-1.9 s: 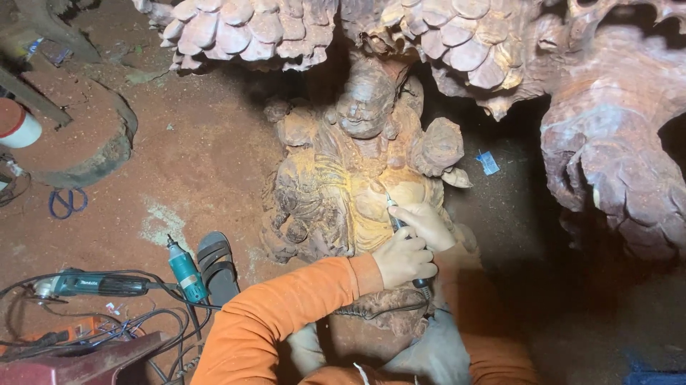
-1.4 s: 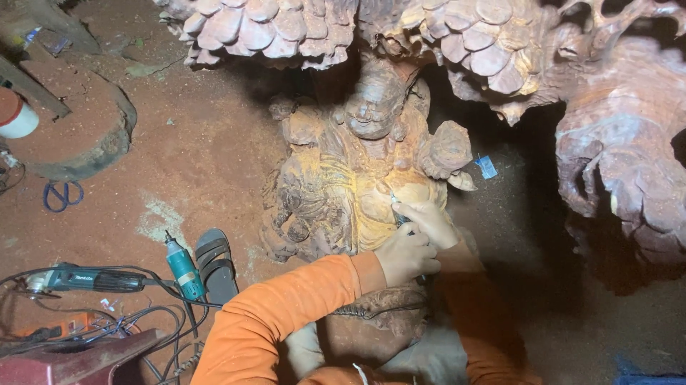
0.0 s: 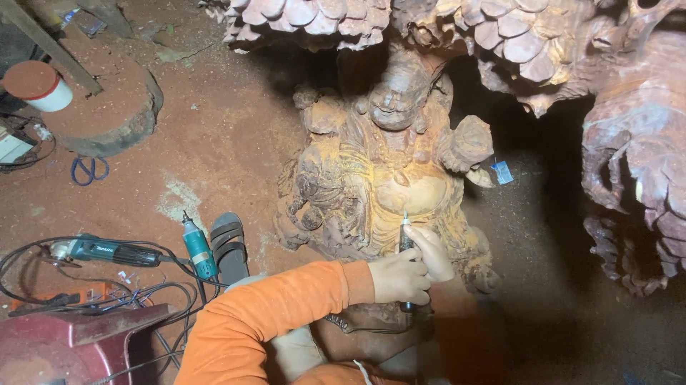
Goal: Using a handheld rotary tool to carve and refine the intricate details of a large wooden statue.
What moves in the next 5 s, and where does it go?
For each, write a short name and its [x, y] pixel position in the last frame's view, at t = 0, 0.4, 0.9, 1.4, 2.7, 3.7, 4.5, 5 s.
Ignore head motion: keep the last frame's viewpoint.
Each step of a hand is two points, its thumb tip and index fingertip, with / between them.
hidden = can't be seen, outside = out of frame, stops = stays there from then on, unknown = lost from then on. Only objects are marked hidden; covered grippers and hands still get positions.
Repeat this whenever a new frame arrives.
black handheld rotary carving tool: [406, 260] [393, 271] [348, 301] [341, 310] [331, 251] [342, 267] [338, 269] [334, 264]
left hand: [430, 289]/[417, 290] [411, 301]/[402, 302] [362, 335]/[356, 338] [344, 305]/[354, 298] [325, 255]/[331, 236] [344, 270]/[340, 244] [341, 274]/[335, 249] [335, 267]/[335, 244]
right hand: [403, 224]/[401, 233] [390, 235]/[386, 242] [346, 272]/[344, 287] [359, 276]/[356, 287] [345, 234]/[345, 247] [346, 236]/[348, 246] [341, 238]/[344, 252] [341, 235]/[343, 248]

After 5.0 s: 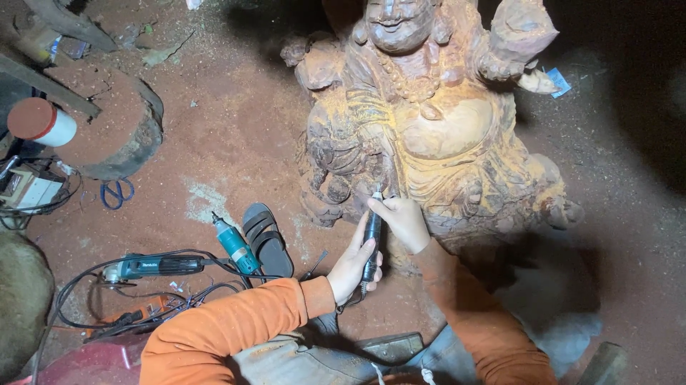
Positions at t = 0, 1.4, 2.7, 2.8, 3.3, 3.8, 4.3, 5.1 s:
black handheld rotary carving tool: [372, 235] [360, 239] [361, 228] [361, 227] [360, 226] [364, 227] [370, 233] [376, 234]
left hand: [373, 239]/[367, 214] [358, 249]/[356, 222] [360, 237]/[364, 211] [359, 237]/[363, 211] [358, 234]/[362, 207] [363, 237]/[366, 209] [369, 246]/[370, 216] [377, 245]/[377, 214]
right hand: [373, 202]/[378, 215] [360, 216]/[369, 231] [369, 207]/[372, 212] [368, 206]/[372, 212] [368, 203]/[368, 205] [373, 205]/[372, 212] [375, 210]/[379, 223] [382, 209]/[387, 220]

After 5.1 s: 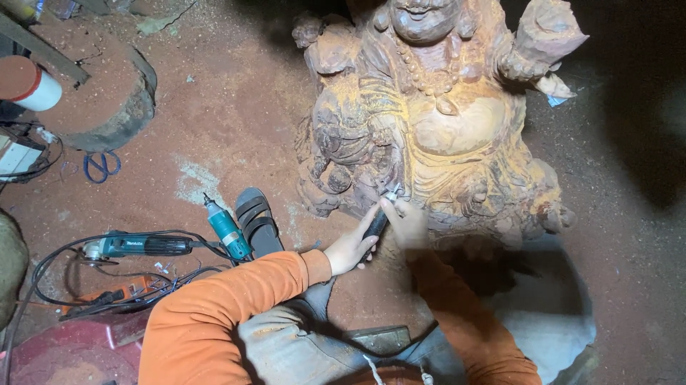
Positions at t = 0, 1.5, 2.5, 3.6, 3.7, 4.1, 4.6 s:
black handheld rotary carving tool: [375, 227] [369, 214] [373, 239] [363, 224] [364, 224] stops
left hand: [376, 237]/[378, 207] [363, 227]/[371, 198] [372, 254]/[376, 220] [365, 236]/[366, 210] stops
right hand: [382, 202]/[386, 214] [384, 197]/[381, 202] [382, 221]/[382, 224] [370, 200]/[368, 208] [371, 199]/[368, 206] [378, 200]/[372, 194] [379, 200]/[372, 196]

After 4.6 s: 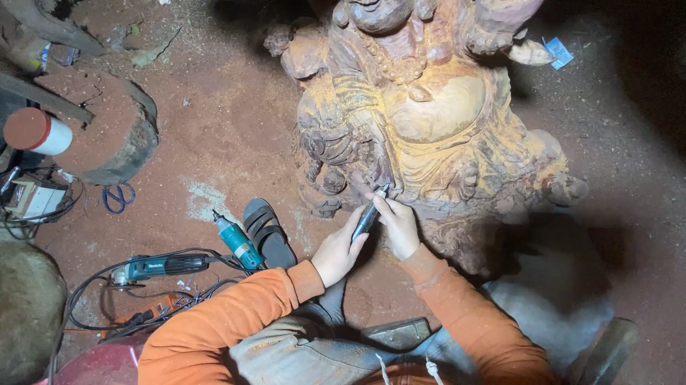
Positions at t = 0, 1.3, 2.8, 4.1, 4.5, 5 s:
black handheld rotary carving tool: [366, 221] [347, 216] [378, 232] [368, 228] [364, 226] [353, 218]
left hand: [366, 234]/[364, 205] [349, 226]/[350, 201] [385, 237]/[377, 229] [369, 240]/[362, 229] [364, 238]/[359, 226] [351, 228]/[348, 212]
right hand: [372, 196]/[366, 193] [361, 193]/[353, 190] [378, 208]/[382, 212] [374, 206]/[376, 211] [371, 207]/[373, 211] [364, 205]/[366, 205]

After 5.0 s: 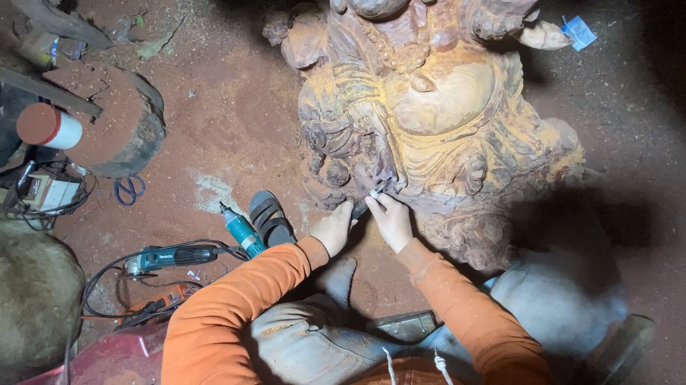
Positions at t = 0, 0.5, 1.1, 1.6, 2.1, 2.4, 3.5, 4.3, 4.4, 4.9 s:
black handheld rotary carving tool: [357, 212] [358, 214] [357, 214] [356, 213] [366, 227] [375, 229] [376, 229] [373, 223] stops
left hand: [355, 221]/[352, 205] [358, 224]/[354, 212] [356, 226]/[352, 214] [351, 225]/[347, 212] [370, 238]/[360, 230] [381, 239]/[374, 230] [385, 241]/[377, 234] [376, 234]/[368, 226] [376, 234]/[368, 226] [375, 231]/[367, 216]
right hand: [368, 198]/[370, 198] [366, 198]/[368, 197] [365, 195]/[366, 196] [364, 194]/[364, 196] [366, 204]/[369, 206] [375, 206]/[382, 210] [376, 203]/[383, 209] [377, 202]/[384, 207] [378, 202]/[385, 209] [377, 198]/[382, 203]

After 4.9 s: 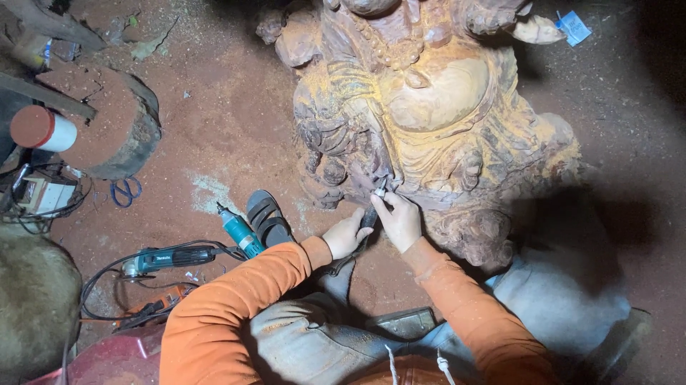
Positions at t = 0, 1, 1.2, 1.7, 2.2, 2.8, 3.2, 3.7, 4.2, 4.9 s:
black handheld rotary carving tool: [368, 219] [373, 233] [374, 234] [372, 232] [366, 222] [365, 225] [377, 240] [382, 239] [379, 233] [370, 219]
left hand: [372, 229]/[364, 214] [378, 244]/[367, 238] [378, 238]/[369, 239] [378, 247]/[369, 240] [364, 234]/[358, 224] [364, 238]/[357, 228] [382, 245]/[379, 243] [389, 242]/[388, 242] [383, 239]/[380, 238] [374, 227]/[366, 218]

